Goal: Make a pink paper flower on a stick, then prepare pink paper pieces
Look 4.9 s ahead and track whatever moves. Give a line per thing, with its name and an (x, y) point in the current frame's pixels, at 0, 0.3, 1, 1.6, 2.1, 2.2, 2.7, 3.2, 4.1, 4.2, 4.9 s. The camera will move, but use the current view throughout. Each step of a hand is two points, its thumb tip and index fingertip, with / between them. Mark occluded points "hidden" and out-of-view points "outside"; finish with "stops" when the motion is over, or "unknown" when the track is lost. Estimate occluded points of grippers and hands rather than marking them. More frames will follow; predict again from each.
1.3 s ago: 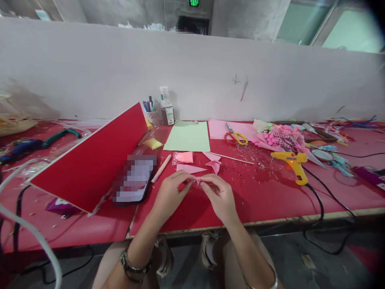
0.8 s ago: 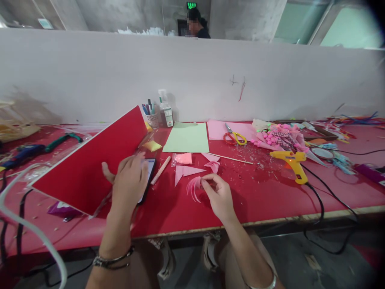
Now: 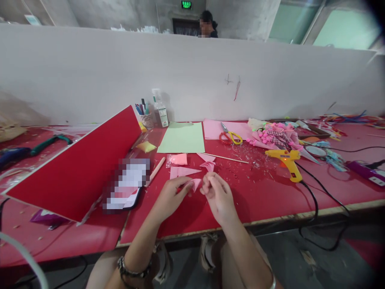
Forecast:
left hand: (194, 183)/(194, 195) (193, 183)/(195, 188) (193, 183)/(192, 186) (190, 184)/(190, 191) (190, 184)/(188, 194) (189, 184)/(188, 192) (189, 184)/(187, 194) (189, 184)/(187, 193) (189, 184)/(186, 193) (190, 184)/(187, 193) (190, 184)/(190, 193)
right hand: (211, 177)/(209, 183) (210, 178)/(205, 183) (206, 181)/(206, 182) (198, 189)/(194, 184) (200, 186)/(194, 184) (201, 186)/(195, 184) (203, 185)/(198, 186) (206, 183)/(199, 183) (208, 181)/(202, 190) (208, 180)/(205, 192) (197, 189)/(194, 184)

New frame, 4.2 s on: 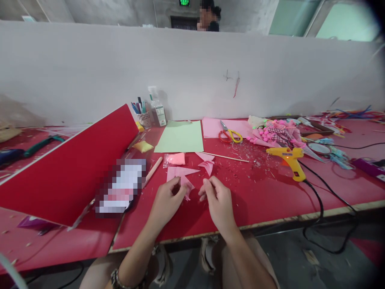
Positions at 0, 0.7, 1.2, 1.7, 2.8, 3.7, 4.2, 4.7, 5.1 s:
right hand: (206, 181)/(203, 193) (194, 191)/(191, 185) (197, 189)/(190, 187) (202, 184)/(195, 184) (201, 186)/(197, 189) (208, 181)/(206, 195) (208, 182)/(199, 178) (206, 181)/(204, 181) (209, 179)/(201, 188)

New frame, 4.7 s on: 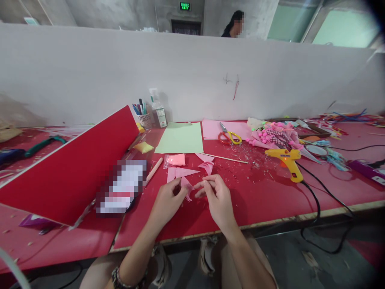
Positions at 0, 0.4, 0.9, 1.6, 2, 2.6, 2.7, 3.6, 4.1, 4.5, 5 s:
left hand: (187, 185)/(185, 194) (187, 185)/(185, 194) (186, 185)/(184, 195) (184, 185)/(181, 195) (183, 186)/(181, 193) (184, 186)/(181, 194) (185, 186)/(184, 194) (190, 189)/(191, 202) (189, 189)/(189, 201) (186, 188)/(187, 198) (187, 188)/(190, 198)
right hand: (206, 182)/(204, 181) (209, 180)/(201, 188) (206, 181)/(198, 180) (202, 184)/(203, 189) (202, 193)/(194, 206) (191, 228)/(178, 237) (194, 207)/(187, 211) (196, 189)/(190, 190) (205, 183)/(199, 181) (209, 180)/(202, 184) (208, 181)/(201, 180)

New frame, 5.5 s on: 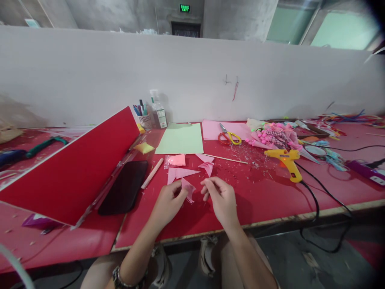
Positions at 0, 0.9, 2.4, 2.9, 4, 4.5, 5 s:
curled pink paper piece: (188, 189) (190, 190) (190, 190) (186, 188) (179, 186) (191, 183) (196, 176)
curled pink paper piece: (206, 168) (206, 168) (206, 168) (206, 168) (206, 164) (211, 158) (204, 157)
left hand: (187, 187)/(188, 197) (191, 191)/(192, 202) (188, 189)/(192, 199) (185, 186)/(187, 195) (179, 188)/(176, 190) (192, 183)/(188, 187) (199, 171)/(193, 168)
right hand: (208, 180)/(202, 186) (197, 189)/(192, 189) (207, 184)/(199, 180) (199, 188)/(191, 190) (207, 165)/(205, 161) (212, 156)/(208, 157) (206, 155)/(205, 157)

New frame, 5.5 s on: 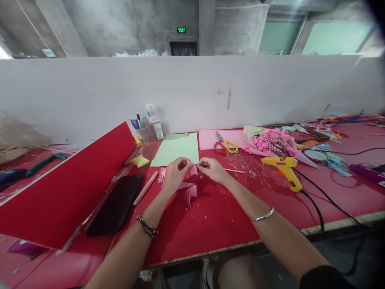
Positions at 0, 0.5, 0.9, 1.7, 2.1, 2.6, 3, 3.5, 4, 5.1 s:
left hand: (192, 164)/(191, 163) (190, 164)/(189, 166) (191, 165)/(189, 168) (194, 167)/(189, 170) (195, 167)/(187, 172) (192, 166)/(191, 168) (196, 170)/(194, 170) (192, 169)/(190, 171) (188, 165)/(186, 169) (194, 169)/(194, 169)

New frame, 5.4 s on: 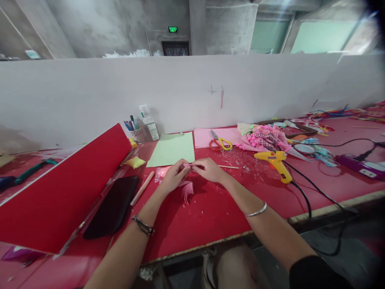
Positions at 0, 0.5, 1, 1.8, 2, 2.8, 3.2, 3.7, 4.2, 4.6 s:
curled pink paper piece: (188, 189) (188, 189) (188, 189) (192, 176) (183, 168) (185, 167) (183, 165) (186, 167) (187, 164) (186, 163)
curled pink paper piece: (189, 165) (190, 165) (189, 166) (199, 157) (197, 159) (194, 166) (190, 166) (190, 166) (193, 166) (194, 166)
left hand: (190, 167)/(190, 168) (189, 167)/(189, 170) (185, 163)/(182, 170) (191, 178)/(191, 181) (187, 169)/(186, 170) (188, 166)/(189, 167) (188, 166)/(191, 165) (188, 168)/(190, 162) (189, 167)/(193, 165) (189, 167)/(191, 162)
right hand: (192, 167)/(192, 173) (193, 167)/(193, 173) (194, 166)/(194, 173) (202, 156)/(199, 158) (200, 157)/(197, 158) (194, 163)/(192, 164) (191, 167)/(190, 169) (190, 168)/(191, 169) (192, 165)/(193, 166) (191, 164)/(192, 165)

